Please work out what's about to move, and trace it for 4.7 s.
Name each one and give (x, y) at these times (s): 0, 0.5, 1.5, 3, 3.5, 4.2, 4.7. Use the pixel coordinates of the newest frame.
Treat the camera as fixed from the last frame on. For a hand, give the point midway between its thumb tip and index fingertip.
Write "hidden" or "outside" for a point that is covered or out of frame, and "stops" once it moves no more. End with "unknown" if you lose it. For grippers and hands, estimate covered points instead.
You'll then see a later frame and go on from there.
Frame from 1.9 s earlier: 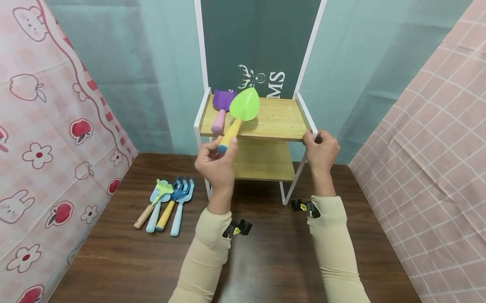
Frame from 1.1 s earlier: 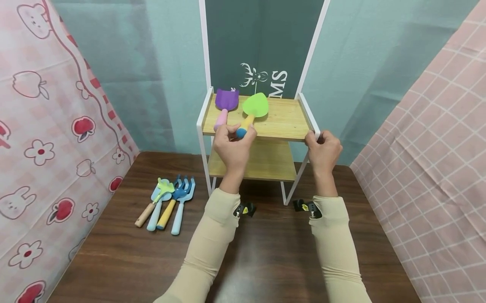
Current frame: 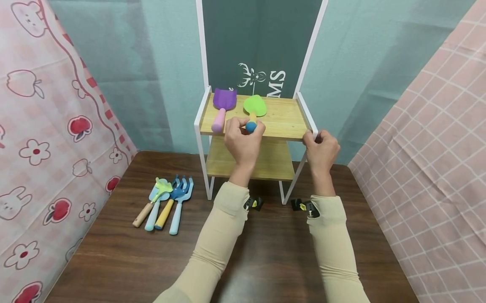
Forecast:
left hand: (259, 120) (264, 122) (268, 126) (252, 178) (244, 192) (218, 205) (201, 208)

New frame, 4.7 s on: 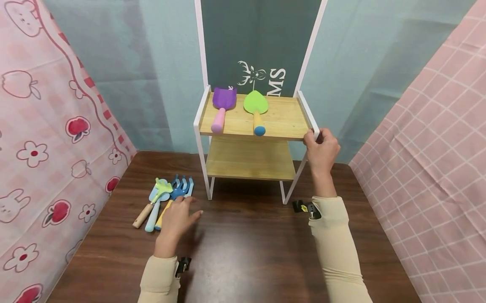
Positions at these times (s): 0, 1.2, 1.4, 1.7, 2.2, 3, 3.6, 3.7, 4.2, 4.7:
left hand: (201, 209) (154, 221) (152, 220) (148, 218) (140, 216) (140, 220) (137, 217) (136, 216) (139, 214) (132, 212)

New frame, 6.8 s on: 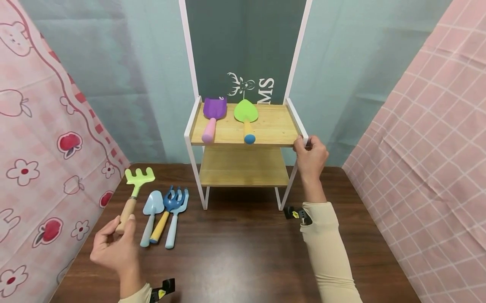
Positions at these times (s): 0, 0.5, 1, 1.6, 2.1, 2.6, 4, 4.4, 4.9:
light green rake with wooden handle: (134, 196) (143, 187) (151, 173) (152, 160) (159, 148) (173, 142) (228, 132) (239, 131) (255, 130)
left hand: (124, 219) (134, 209) (139, 194) (140, 183) (148, 173) (163, 167) (221, 155) (232, 151) (252, 148)

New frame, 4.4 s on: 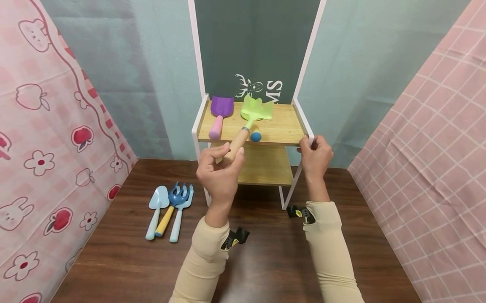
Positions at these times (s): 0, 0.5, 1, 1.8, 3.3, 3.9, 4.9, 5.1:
light green rake with wooden handle: (246, 129) (263, 129) (278, 127) (287, 119) stops
left hand: (239, 148) (259, 146) (279, 143) (294, 129) (302, 131) (305, 135) (307, 134) (306, 140)

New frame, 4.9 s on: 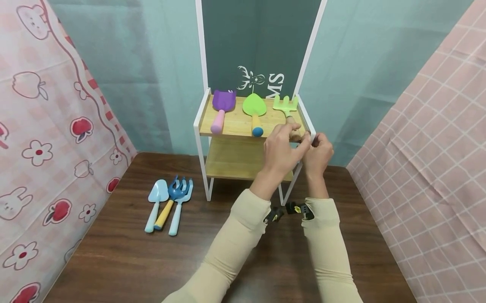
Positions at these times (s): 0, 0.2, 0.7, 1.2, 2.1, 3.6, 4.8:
left hand: (311, 131) (309, 137) (302, 166) (287, 180) (261, 188) (209, 212) (181, 218)

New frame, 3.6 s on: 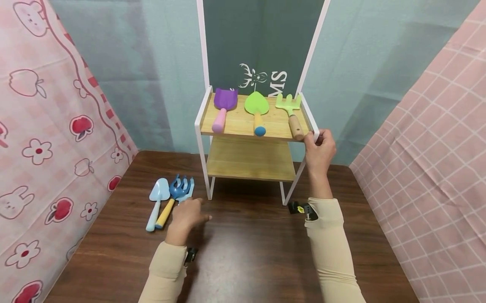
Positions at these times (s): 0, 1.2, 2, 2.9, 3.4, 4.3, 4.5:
left hand: (210, 212) (181, 218) (167, 216) (164, 222) (163, 219) (163, 212) (163, 212)

